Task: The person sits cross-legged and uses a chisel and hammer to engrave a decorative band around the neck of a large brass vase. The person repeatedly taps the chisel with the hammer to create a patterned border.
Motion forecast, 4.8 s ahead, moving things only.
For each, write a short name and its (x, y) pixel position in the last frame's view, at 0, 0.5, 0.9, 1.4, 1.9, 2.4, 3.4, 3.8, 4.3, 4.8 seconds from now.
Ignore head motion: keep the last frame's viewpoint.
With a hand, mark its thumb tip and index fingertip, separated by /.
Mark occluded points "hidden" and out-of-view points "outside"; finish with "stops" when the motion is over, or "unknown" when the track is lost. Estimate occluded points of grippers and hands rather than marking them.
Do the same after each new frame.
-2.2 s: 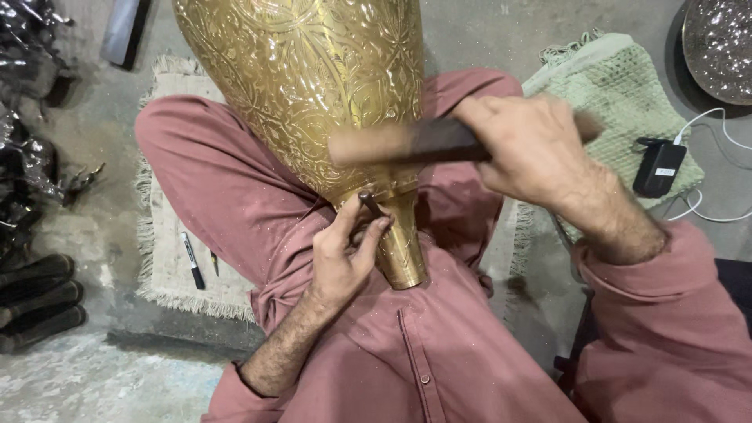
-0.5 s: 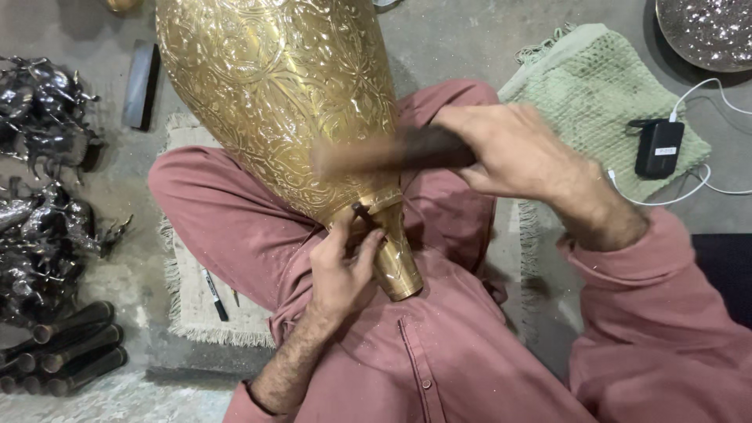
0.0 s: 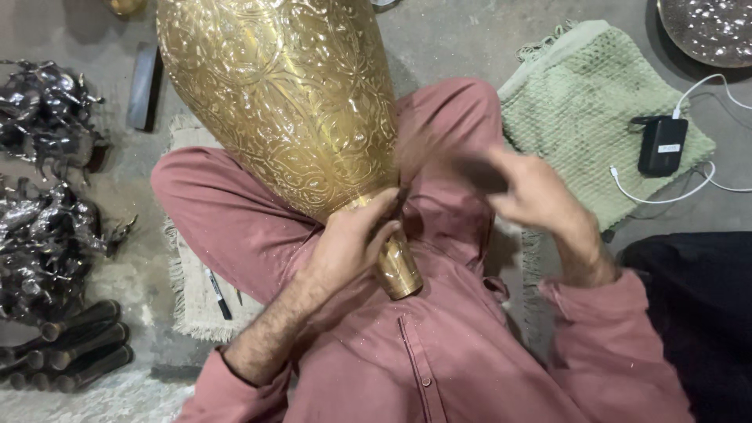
wooden mallet stick: (470, 168) (490, 225) (486, 253) (523, 233) (487, 234) (498, 194) (467, 174) (478, 165) (421, 228) (465, 216)
small metal chisel: (396, 204) (423, 218) (428, 238) (432, 234) (427, 225) (402, 211) (378, 238) (370, 246) hidden hidden
left hand: (396, 226)/(397, 192) (406, 240)/(434, 205) (402, 248)/(444, 228) (407, 245)/(439, 227) (400, 239)/(438, 212) (398, 230)/(407, 198) (387, 254)/(375, 244) (389, 255)/(368, 240) (384, 262)/(385, 250) (394, 261)/(400, 246)
right hand: (478, 186)/(471, 144) (489, 245)/(491, 226) (478, 254)/(491, 243) (477, 253)/(488, 241) (485, 241)/(497, 223) (513, 218)/(514, 185) (437, 212)/(429, 162) (473, 171)/(463, 153) (443, 234)/(415, 191) (442, 236)/(422, 210)

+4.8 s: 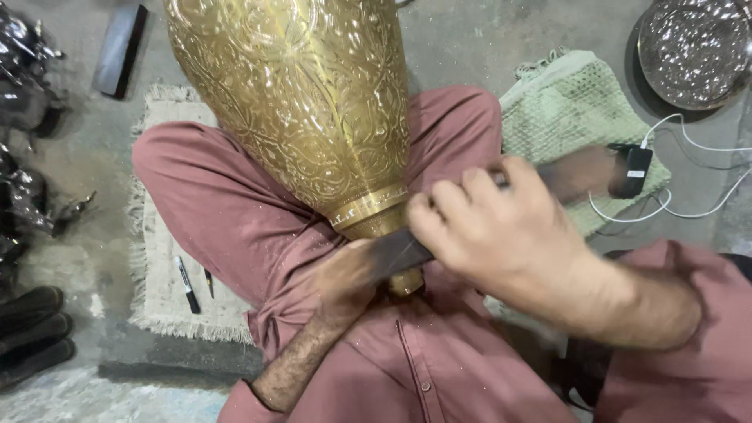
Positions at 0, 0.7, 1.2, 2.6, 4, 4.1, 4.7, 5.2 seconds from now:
wooden mallet stick: (470, 220) (456, 209) (466, 231) (593, 198) (525, 208) (540, 206) (458, 172) (431, 131)
small metal chisel: hidden (337, 221) (419, 234) (419, 232) (395, 236) (401, 238) (387, 216) (378, 217)
left hand: (373, 260)/(381, 245) (355, 238)/(345, 217) (396, 252)/(434, 229) (407, 244)/(429, 219) (396, 252)/(413, 227) (396, 253)/(410, 228) (394, 236)/(383, 206) (384, 237)/(373, 211)
right hand: (444, 238)/(429, 210) (468, 221)/(464, 184) (473, 260)/(485, 245) (541, 229)/(554, 212) (572, 217)/(557, 185) (571, 223)/(553, 180) (485, 196)/(482, 166) (459, 175)/(456, 146)

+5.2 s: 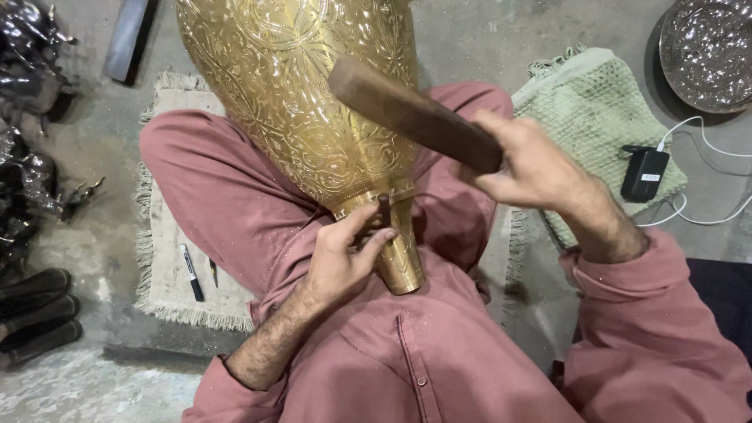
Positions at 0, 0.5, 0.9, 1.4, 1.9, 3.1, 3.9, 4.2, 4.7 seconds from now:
wooden mallet stick: (441, 127) (443, 155) (470, 137) (463, 158) (492, 175) (537, 289) (581, 327) (531, 301) (575, 333)
small metal chisel: (383, 213) (385, 210) (386, 216) (389, 213) (401, 218) (447, 258) (458, 279) stops
left hand: (389, 233)/(379, 206) (388, 234)/(381, 208) (388, 236)/(382, 208) (389, 236)/(386, 205) (399, 238)/(403, 208) (416, 264)/(449, 257) (418, 286)/(466, 275) (418, 295)/(457, 285) (418, 289)/(457, 280)
right hand: (467, 173)/(466, 143) (471, 183)/(465, 153) (477, 178)/(485, 151) (484, 175)/(481, 156) (491, 206)/(490, 164) (522, 265)/(549, 259) (531, 275)/(548, 270) (525, 274)/(540, 270) (541, 274)/(567, 273)

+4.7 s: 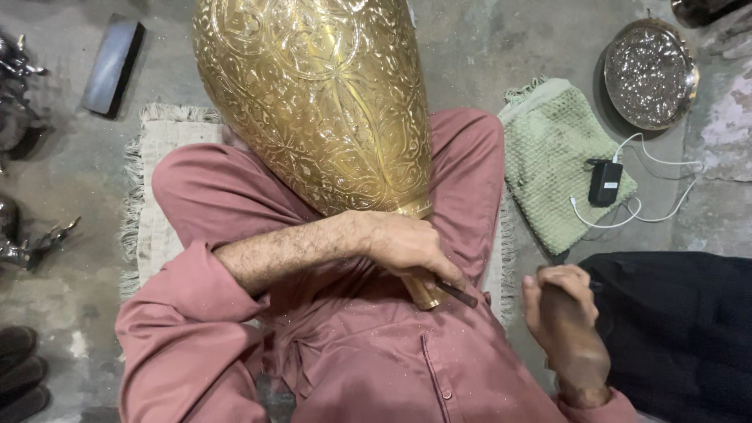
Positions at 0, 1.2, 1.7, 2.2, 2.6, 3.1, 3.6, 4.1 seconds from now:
large engraved brass vase: (323, 106) (331, 102) (330, 105) (337, 124) stops
wooden mallet stick: (570, 329) (409, 287) (378, 310) (425, 214) (422, 216) (388, 259) (387, 241) (408, 206)
small metal chisel: (455, 293) (281, 131) (246, 147) (295, 264) (298, 286) hidden hidden hidden
left hand: (422, 305)/(457, 291) (306, 143)/(283, 122) (276, 159)/(259, 137) (314, 271)/(299, 258) (318, 287)/(294, 278) (319, 339)/(336, 304) (337, 306)/(337, 279) (325, 285)/(327, 253)
right hand: (531, 278)/(556, 275) (407, 317)/(395, 291) (393, 320)/(371, 293) (425, 248)/(434, 222) (435, 226)/(429, 202) (396, 255)/(378, 229) (404, 235)/(389, 213) (410, 213)/(398, 191)

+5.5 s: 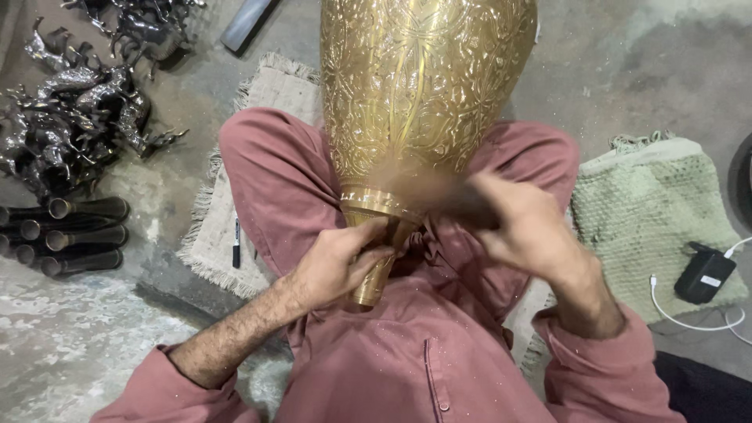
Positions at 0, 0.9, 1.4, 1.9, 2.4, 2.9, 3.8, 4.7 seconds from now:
wooden mallet stick: (458, 197) (508, 179) (501, 177) (505, 166) (504, 142) (469, 175) (488, 267) (497, 262)
small metal chisel: (389, 233) (401, 216) (413, 213) (410, 213) (398, 217) (383, 227) (383, 271) hidden
left hand: (385, 253)/(395, 236) (397, 238)/(406, 195) (408, 237)/(413, 198) (405, 237)/(408, 198) (400, 240)/(394, 203) (387, 247)/(385, 220) (400, 293)/(386, 259) (381, 279)/(375, 262)
right hand: (468, 232)/(466, 198) (515, 204)/(527, 180) (520, 197)/(512, 154) (512, 188)/(508, 154) (496, 183)/(493, 150) (503, 166)/(504, 161) (503, 245)/(490, 219) (462, 248)/(473, 233)

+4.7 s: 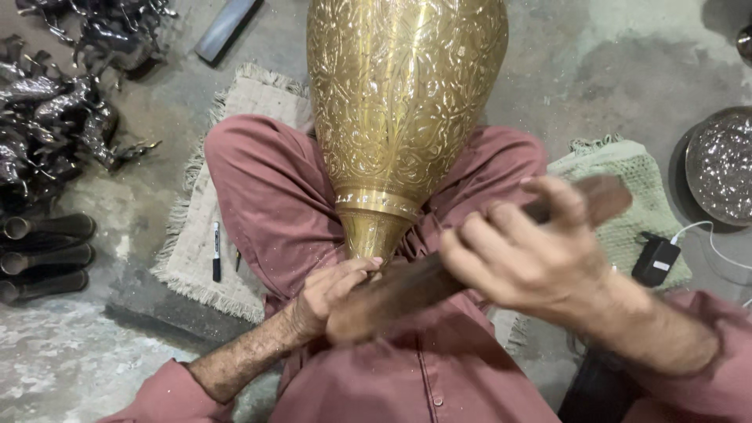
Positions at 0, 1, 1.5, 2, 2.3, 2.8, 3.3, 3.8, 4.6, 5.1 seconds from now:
wooden mallet stick: (479, 258) (485, 254) (484, 251) (462, 272) (471, 215) (451, 206) (463, 219) (526, 255) (452, 174) (420, 194)
small metal chisel: hidden hidden hidden hidden (334, 249) (352, 234) (341, 248) (314, 225) (357, 238) (360, 237)
left hand: (366, 285)/(361, 267) (363, 286)/(360, 276) (358, 288)/(354, 277) (352, 287)/(347, 272) (335, 255)/(335, 234) (354, 257)/(357, 217) (345, 262)/(349, 229) (326, 238)/(325, 216) (363, 260)/(359, 225) (364, 263)/(357, 236)
right hand: (446, 248)/(456, 233) (442, 236)/(453, 240) (455, 226)/(455, 231) (438, 271)/(437, 243) (478, 222)/(487, 191) (464, 230)/(468, 199) (458, 229)/(465, 197) (464, 255)/(482, 241) (462, 214)/(465, 188) (456, 208)/(447, 191)

